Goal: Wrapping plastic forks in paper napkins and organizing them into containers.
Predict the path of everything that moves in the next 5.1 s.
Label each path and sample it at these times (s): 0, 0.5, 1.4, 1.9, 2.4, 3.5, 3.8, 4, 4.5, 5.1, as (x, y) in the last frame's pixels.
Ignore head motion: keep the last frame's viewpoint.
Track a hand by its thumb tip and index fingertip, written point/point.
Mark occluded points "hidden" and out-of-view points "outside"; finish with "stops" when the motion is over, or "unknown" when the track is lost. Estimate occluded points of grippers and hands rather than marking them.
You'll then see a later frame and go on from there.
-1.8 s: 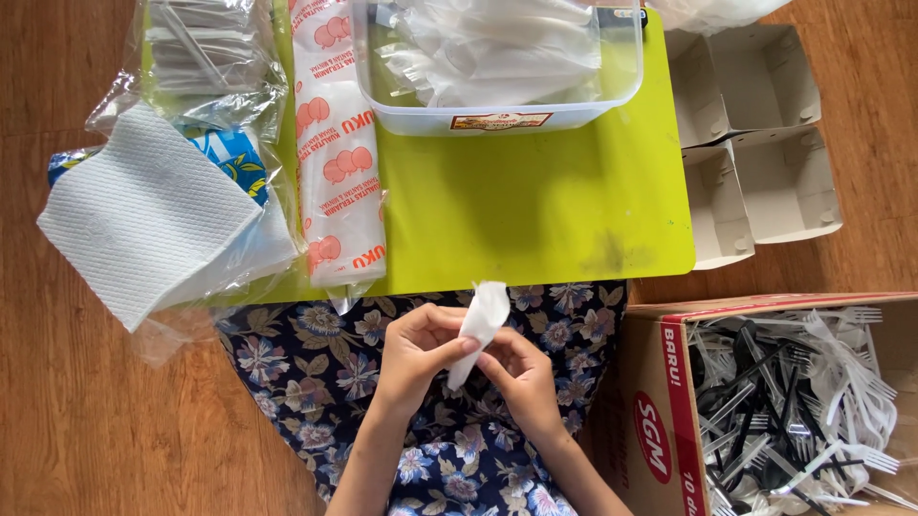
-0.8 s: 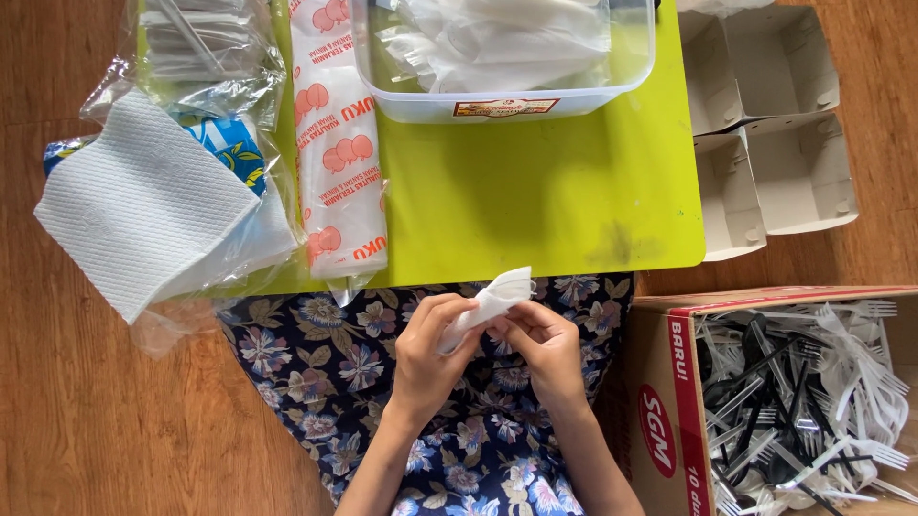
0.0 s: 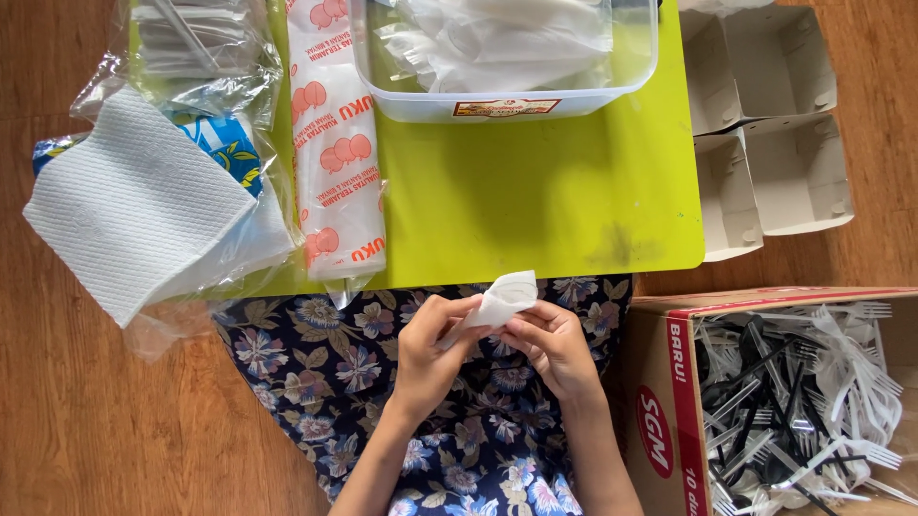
white napkin-wrapped cutlery roll: (491, 308) (487, 320) (480, 324) (461, 337) (433, 352) (690, 336) (659, 325) (664, 316) (656, 324) (618, 305)
clear plastic sleeve: hidden hidden hidden hidden (357, 291) (488, 307) (480, 311) (491, 318) (491, 339) (476, 337)
left hand: (484, 327)/(479, 300) (493, 336)/(480, 303) (369, 305)/(359, 286) (325, 285)/(336, 265) (358, 306)/(356, 311) (507, 317)/(491, 305) (502, 322)/(492, 305) (496, 325)/(498, 316) (493, 331)/(495, 328) (497, 332)/(484, 298)
right hand: (508, 322)/(506, 301) (494, 331)/(501, 316) (495, 327)/(495, 312) (474, 334)/(477, 322) (446, 345)/(446, 334) (696, 329)/(701, 328) (672, 323)/(684, 316) (674, 317)/(702, 303) (675, 332)/(726, 296) (634, 314)/(650, 297)

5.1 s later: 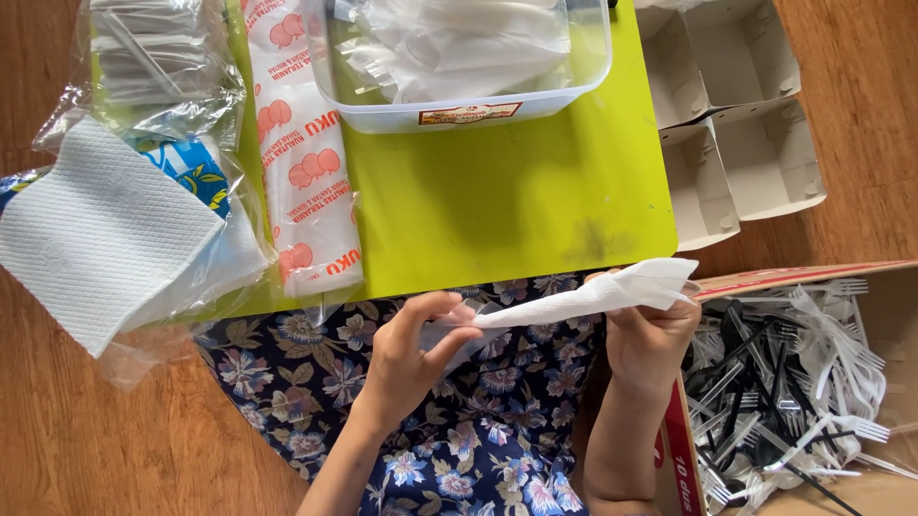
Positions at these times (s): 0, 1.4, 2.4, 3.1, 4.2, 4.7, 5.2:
white napkin-wrapped cutlery roll: (592, 297) (502, 307) (478, 327) (461, 315) (446, 273) outside (464, 20)
clear plastic sleeve: (453, 338) (469, 352) (461, 350) (455, 336) (439, 295) outside (461, 26)
left hand: (475, 332)/(458, 300) (509, 332)/(515, 319) (494, 304)/(502, 286) (433, 277)/(438, 255) (452, 231)/(433, 211) outside (467, 12)/outside
right hand: (607, 304)/(622, 287) (518, 309)/(520, 290) (510, 293)/(508, 284) (470, 362)/(488, 267) (493, 352)/(467, 317) (468, 330)/(446, 319) (462, 332)/(442, 324)

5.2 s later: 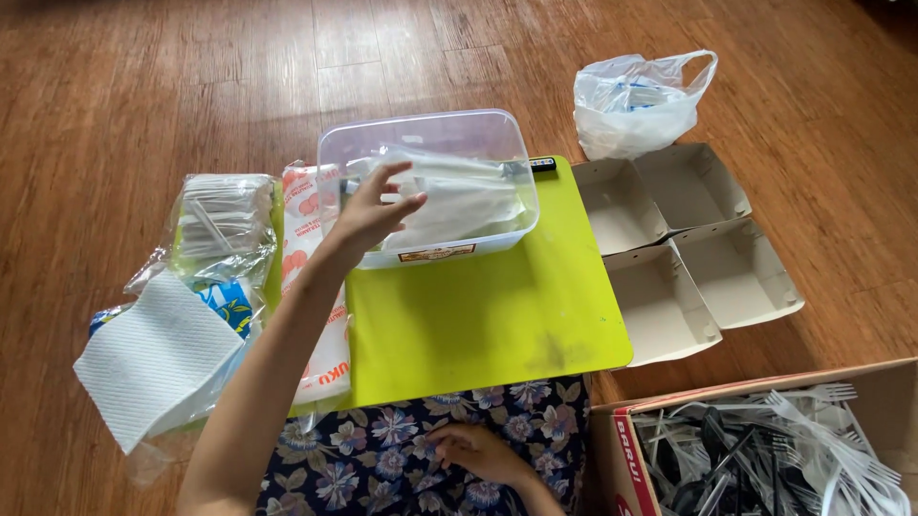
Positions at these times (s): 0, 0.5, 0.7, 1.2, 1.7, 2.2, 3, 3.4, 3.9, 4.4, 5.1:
clear plastic sleeve: hidden hidden hidden hidden hidden hidden hidden hidden (320, 413) (380, 469) (448, 364)
left hand: (421, 196)/(410, 168) (327, 281)/(314, 240) (328, 269)/(321, 237) (341, 218)/(339, 203) (399, 179)/(403, 126) (402, 236)/(455, 165) (337, 443)/(334, 426) (324, 426)/(314, 402) (324, 436)/(330, 418) (375, 471)/(367, 454) (388, 403)/(385, 391)
right hand: (443, 447)/(427, 439) (385, 474)/(371, 463) (376, 472)/(359, 464) (420, 458)/(402, 452) (412, 491)/(394, 493) (438, 479)/(418, 479) (371, 431)/(372, 405) (316, 398)/(316, 373) (327, 378)/(321, 375) (398, 434)/(348, 427) (514, 347)/(503, 326)

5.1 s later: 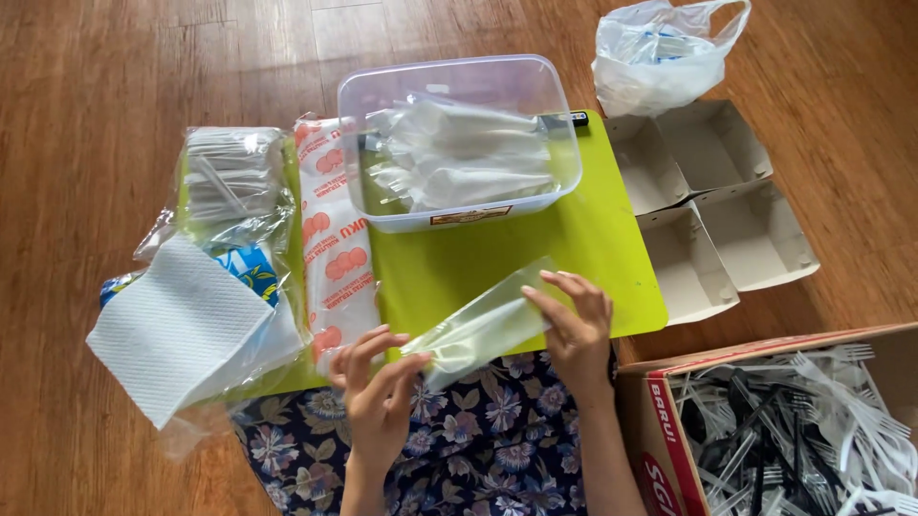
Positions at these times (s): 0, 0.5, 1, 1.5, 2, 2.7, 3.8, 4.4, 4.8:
clear plastic sleeve: (480, 327) (339, 321) (349, 297) (346, 301) (346, 301) (346, 301) (346, 301) hidden hidden
white square paper napkin: (178, 327) (178, 327) (178, 327) (178, 327) (190, 335) (440, 288) (493, 290) stops
left hand: (421, 367)/(420, 355) (324, 388)/(327, 385) (358, 358)/(361, 338) (193, 421)/(163, 381) (199, 404)/(189, 391) (434, 353)/(444, 343) (672, 407)/(701, 415) (779, 461)/(798, 464) (823, 437)/(841, 433)
right hand: (542, 308)/(534, 288) (390, 270)/(343, 258) (403, 305)/(380, 277) (402, 312)/(373, 287) (397, 316)/(368, 297) (501, 279)/(479, 259) (672, 483)/(677, 418) outside outside

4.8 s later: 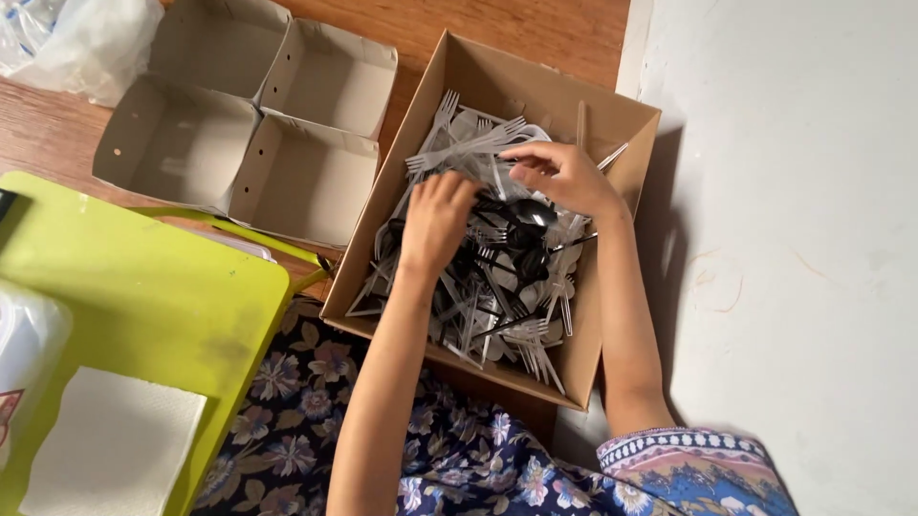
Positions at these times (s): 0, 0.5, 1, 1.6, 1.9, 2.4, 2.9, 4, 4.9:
clear plastic fork: hidden (575, 154) (601, 173) (610, 165) (621, 151) (583, 161) (557, 175) (578, 198) (559, 184)
clear plastic spoon: hidden hidden hidden hidden (531, 193) (510, 148) (549, 164) (577, 189) (560, 174)
left hand: (473, 202)/(474, 189) (457, 209)/(481, 179) (518, 262)/(539, 246) (530, 241)/(538, 241) (511, 192)/(517, 192) (470, 183)/(475, 188) (503, 197)/(504, 204) (562, 222)/(577, 223) (542, 213)/(557, 215)
right hand: (507, 173)/(503, 154) (607, 137)/(607, 142) (636, 130)/(650, 131) (644, 130)/(653, 129) (655, 116)/(665, 117) (596, 134)/(607, 107) (591, 139)/(599, 122) (581, 133)/(595, 134) (553, 163)/(574, 153)

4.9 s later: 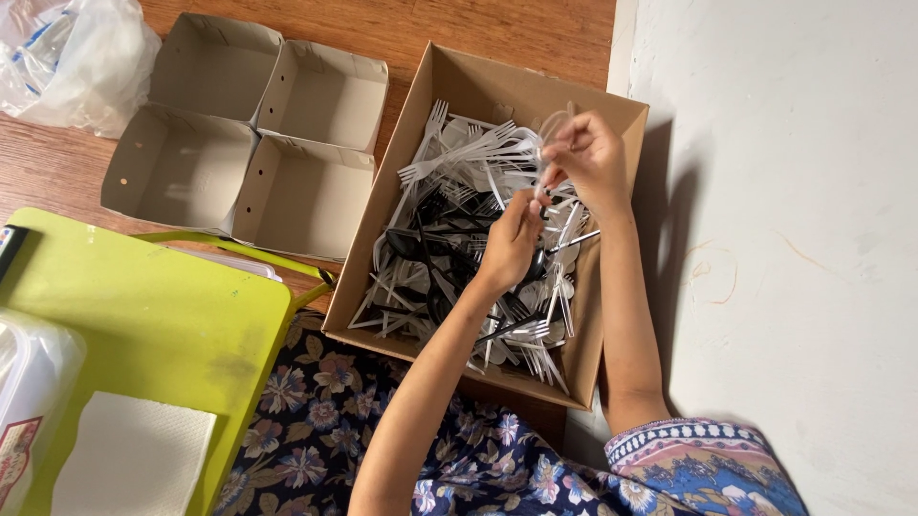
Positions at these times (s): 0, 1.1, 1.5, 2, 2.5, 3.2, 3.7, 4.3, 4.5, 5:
white square paper napkin: (133, 459) (133, 459) (131, 468) (126, 473) (125, 478) (132, 457) (136, 456) (156, 439) stops
clear plastic fork: (545, 172) (155, 437) (125, 461) (125, 469) (123, 491) (116, 478) (116, 478) (116, 478) (144, 449) (152, 448)
clear plastic spoon: (545, 162) (136, 444) (120, 472) (121, 479) (117, 504) (110, 493) (110, 493) (110, 493) (142, 460) (150, 458)
left hand: (532, 203)/(548, 203) (199, 472)/(122, 468) (230, 475)/(180, 480) (237, 470)/(173, 484) (214, 491)/(188, 487) (202, 514)/(183, 494) (195, 514)/(180, 496) (141, 502)/(87, 494) (158, 476)/(122, 466) (154, 483)/(137, 472)
right hand: (538, 152)/(559, 141) (171, 479)/(162, 456) (147, 429)/(145, 435) (152, 429)/(158, 435) (154, 451)/(117, 460) (220, 468)/(207, 459) (220, 466)/(205, 463) (214, 462)/(216, 459) (208, 464)/(214, 460) (204, 466)/(211, 460)

